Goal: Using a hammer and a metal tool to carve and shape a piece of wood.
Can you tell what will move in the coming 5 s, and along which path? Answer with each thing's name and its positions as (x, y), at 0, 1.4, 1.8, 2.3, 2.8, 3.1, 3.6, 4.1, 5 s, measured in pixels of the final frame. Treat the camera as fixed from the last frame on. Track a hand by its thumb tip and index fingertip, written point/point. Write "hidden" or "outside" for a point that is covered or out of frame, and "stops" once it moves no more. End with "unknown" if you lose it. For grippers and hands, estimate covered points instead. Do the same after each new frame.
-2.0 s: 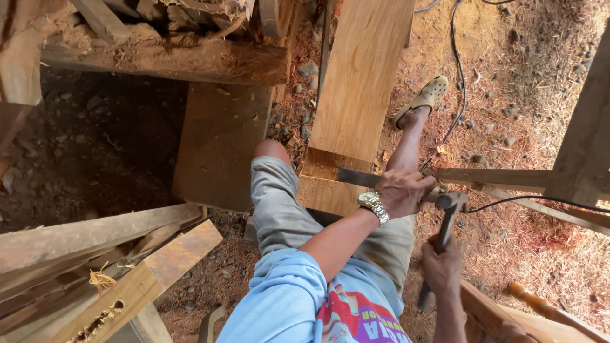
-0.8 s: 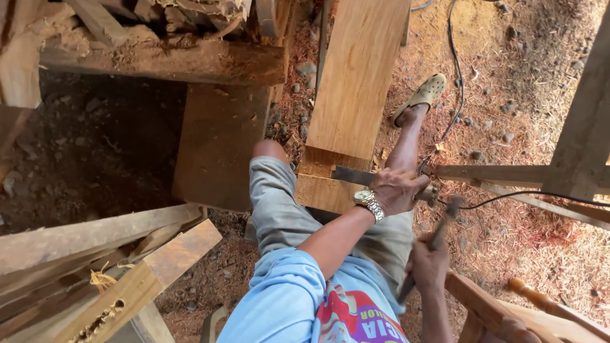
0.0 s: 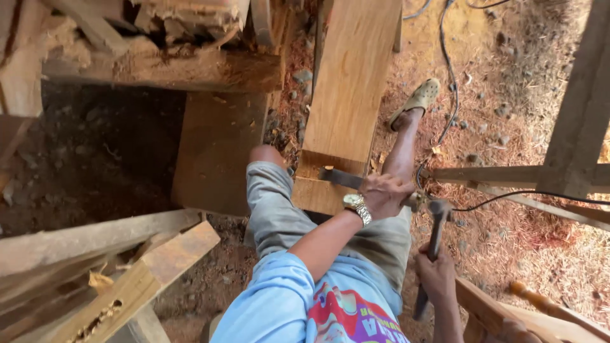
flat steel chisel with wooden handle: (359, 183) (364, 175) (361, 173) (365, 182) (365, 175) (363, 173) (356, 174) (334, 200) (375, 197)
claw hammer with dark handle: (434, 248) (437, 243) (430, 238) (441, 251) (432, 241) (430, 237) (439, 248) (441, 256) (455, 267)
left hand: (406, 197)/(408, 193) (412, 186)/(416, 178) (408, 186)/(414, 178) (417, 201)/(417, 194) (416, 190)/(417, 181) (416, 190)/(414, 180) (409, 188)/(408, 181) (331, 193)/(337, 181) (423, 230)/(430, 218)
right hand: (420, 254)/(423, 252) (419, 246)/(423, 242) (411, 240)/(415, 237) (421, 254)/(427, 251) (414, 244)/(421, 245) (414, 245)/(417, 244) (418, 248)/(424, 245) (420, 256)/(426, 255) (431, 268)/(439, 267)

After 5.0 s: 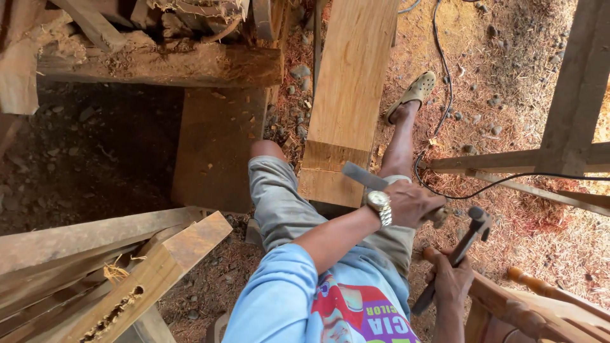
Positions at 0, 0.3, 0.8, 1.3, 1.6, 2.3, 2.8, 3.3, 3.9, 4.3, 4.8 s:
flat steel chisel with wooden handle: (379, 185) (385, 171) (386, 167) (383, 166) (381, 165) (371, 163) (391, 179) (381, 173) (379, 173) (378, 171) (364, 169)
claw hammer with dark handle: (458, 252) (468, 257) (463, 236) (445, 229) (445, 228) (440, 224) (467, 244) (442, 231) (462, 239) (447, 233) (446, 237)
left hand: (428, 215)/(434, 204) (438, 195)/(440, 182) (438, 184)/(437, 173) (434, 178)/(435, 171) (432, 179)/(434, 169) (420, 177)/(421, 170) (445, 202)/(447, 190) (432, 193)/(433, 182) (433, 191)/(432, 183) (430, 185)/(432, 178) (420, 183)/(416, 176)
right hand: (435, 253)/(443, 252) (445, 254)/(452, 255) (441, 233)/(447, 233) (428, 232)/(435, 230) (427, 230)/(433, 229) (425, 230)/(429, 229) (444, 244)/(451, 242) (424, 235)/(430, 236) (438, 235)/(444, 235) (429, 234)/(434, 234) (425, 236)/(430, 234)

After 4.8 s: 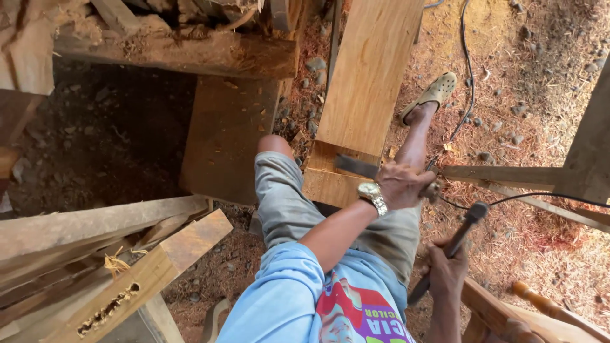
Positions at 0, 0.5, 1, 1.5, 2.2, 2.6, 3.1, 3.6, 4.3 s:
flat steel chisel with wooden handle: (374, 171) (386, 178) (385, 177) (385, 176) (381, 176) (387, 178) (387, 177) (387, 180) (382, 179)
claw hammer with dark handle: (453, 248) (482, 249) (452, 240) (462, 240) (443, 238) (478, 242) (496, 239) (454, 238) (456, 239)
left hand: (431, 190)/(427, 183) (442, 190)/(442, 183) (438, 189)/(441, 183) (438, 185)/(444, 180) (438, 188)/(436, 182) (447, 196)/(447, 185) (444, 188)/(445, 179) (439, 189)/(442, 185) (436, 190)/(436, 185)
right hand: (431, 244)/(436, 243) (457, 243)/(465, 242) (434, 244)/(440, 242) (438, 238)/(445, 236) (427, 242)/(431, 241) (453, 237)/(462, 237) (465, 232)/(472, 233) (435, 241)/(438, 242) (440, 240)/(446, 241)

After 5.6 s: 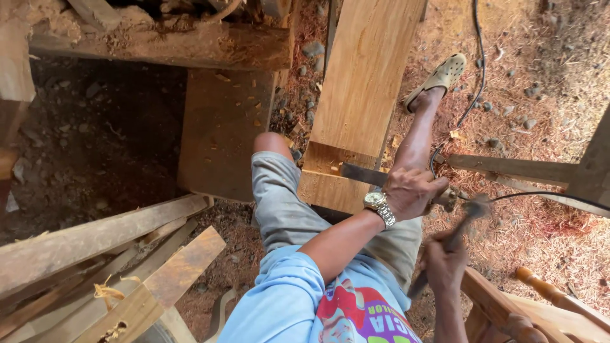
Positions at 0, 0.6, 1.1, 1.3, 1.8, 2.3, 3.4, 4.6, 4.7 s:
flat steel chisel with wooden handle: (382, 179) (381, 178) (377, 178) (374, 178) (376, 181) (374, 178) (364, 176) (384, 177) (382, 177)
claw hammer with dark handle: (451, 242) (456, 245) (452, 242) (440, 240) (468, 246) (453, 240) (434, 240) (453, 249) (441, 246)
left hand: (437, 191)/(442, 185) (435, 191)/(439, 187) (434, 191)/(433, 185) (424, 195)/(430, 187) (431, 200)/(435, 191) (430, 188)/(431, 184) (411, 191)/(417, 185) (437, 197)/(443, 190) (436, 200)/(437, 193)
right hand: (432, 242)/(435, 239) (433, 240)/(440, 240) (433, 242)/(440, 239) (423, 243)/(429, 243) (441, 238)/(449, 240) (433, 241)/(438, 237) (418, 243)/(424, 246) (433, 249)/(438, 246) (424, 249)/(428, 247)

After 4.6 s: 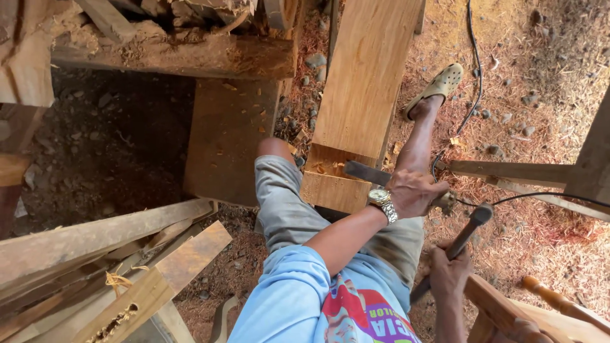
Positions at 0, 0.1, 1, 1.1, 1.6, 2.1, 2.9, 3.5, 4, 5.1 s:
flat steel chisel with wooden handle: (385, 178) (383, 178) (379, 178) (376, 179) (374, 171) (349, 212) (389, 181) (384, 177) stops
claw hammer with dark handle: (456, 248) (444, 246) (454, 244) (443, 242) (445, 240) (440, 262) (463, 268) (449, 254) (464, 263) (453, 250)
left hand: (438, 196)/(442, 188) (436, 199)/(437, 192) (435, 199)/(437, 188) (434, 199)/(435, 188) (425, 184)/(430, 181) (396, 240)/(402, 238) (441, 213)/(445, 201) (436, 201)/(439, 193) (444, 204)/(441, 195) (434, 198)/(440, 188)
right hand: (436, 249)/(441, 245) (427, 249)/(431, 247) (433, 243)/(440, 240) (428, 246)/(433, 247) (425, 240)/(430, 238) (422, 261)/(426, 263) (441, 261)/(447, 262) (433, 257)/(440, 255) (442, 258)/(448, 257) (436, 250)/(442, 247)

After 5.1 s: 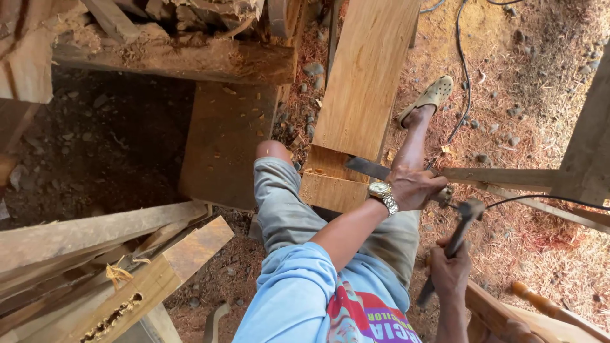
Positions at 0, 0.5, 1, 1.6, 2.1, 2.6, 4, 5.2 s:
flat steel chisel with wooden handle: (384, 173) (355, 175) (260, 195) (359, 226) (370, 208) (446, 240) (390, 124) (373, 136)
claw hammer with dark handle: (453, 247) (452, 252) (438, 260) (432, 259) (438, 264) (467, 256) (469, 234) (470, 126)
left hand: (434, 196)/(439, 186) (401, 185)/(416, 183) (317, 175)/(309, 148) (354, 226)/(357, 218) (396, 266)/(405, 259) (451, 318)/(468, 313) (408, 119)/(396, 109) (396, 113)/(387, 108)
right hand: (436, 247)/(442, 244) (433, 250)/(438, 248) (420, 263)/(425, 262) (414, 262)/(419, 262) (424, 256)/(423, 254) (445, 256)/(443, 240) (448, 226)/(452, 220) (459, 149)/(472, 123)

